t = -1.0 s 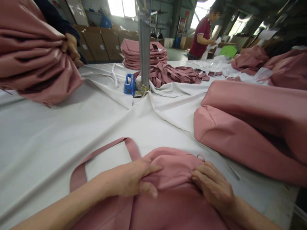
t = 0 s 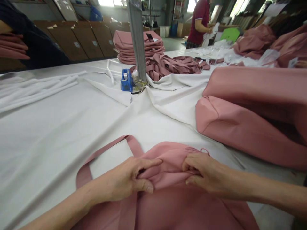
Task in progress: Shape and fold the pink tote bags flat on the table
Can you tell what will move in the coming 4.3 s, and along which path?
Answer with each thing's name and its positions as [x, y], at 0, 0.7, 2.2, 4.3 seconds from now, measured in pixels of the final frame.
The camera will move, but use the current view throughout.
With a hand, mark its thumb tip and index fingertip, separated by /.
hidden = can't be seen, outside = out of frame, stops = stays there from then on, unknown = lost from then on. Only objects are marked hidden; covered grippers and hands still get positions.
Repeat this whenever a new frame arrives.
pink tote bag: [166, 201] [165, 198] [167, 186] [122, 229]
left hand: [156, 187]/[165, 161] [151, 175]/[152, 177] [163, 171]/[172, 172] [97, 209]/[99, 197]
right hand: [193, 176]/[193, 177] [182, 180]/[186, 177] [184, 167]/[181, 166] [120, 158]/[128, 156]

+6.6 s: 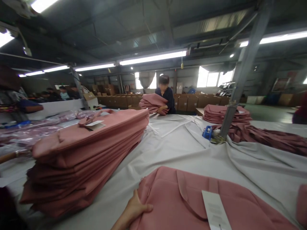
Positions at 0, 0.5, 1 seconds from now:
pink tote bag: [201, 208] [200, 188] [169, 150]
left hand: [150, 208]/[143, 189] [147, 176]/[142, 164] unknown

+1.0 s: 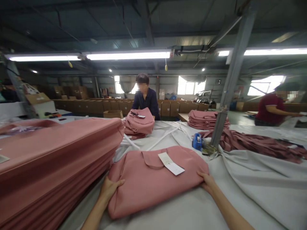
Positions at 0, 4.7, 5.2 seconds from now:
pink tote bag: [156, 176] [183, 227] [183, 227]

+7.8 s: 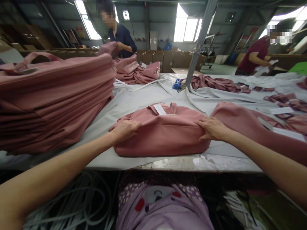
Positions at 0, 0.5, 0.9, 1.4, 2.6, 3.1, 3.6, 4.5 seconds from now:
pink tote bag: [162, 131] [163, 131] [159, 128] [162, 126] [169, 126] [158, 129] [158, 127] [154, 128]
right hand: [200, 138]/[196, 126] [208, 140]/[203, 139] [200, 133]/[197, 132] [183, 132]/[178, 120] [184, 142]/[172, 138] [205, 135]/[203, 125] [207, 134]/[200, 129] [196, 146]/[199, 146]

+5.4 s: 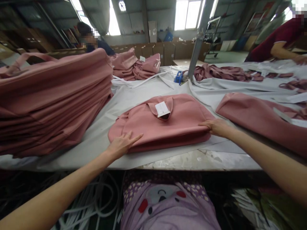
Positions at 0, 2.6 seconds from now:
pink tote bag: [162, 123] [154, 138]
left hand: [126, 142]/[142, 134] [134, 142]/[135, 135]
right hand: [209, 128]/[199, 126] [193, 143]/[197, 130]

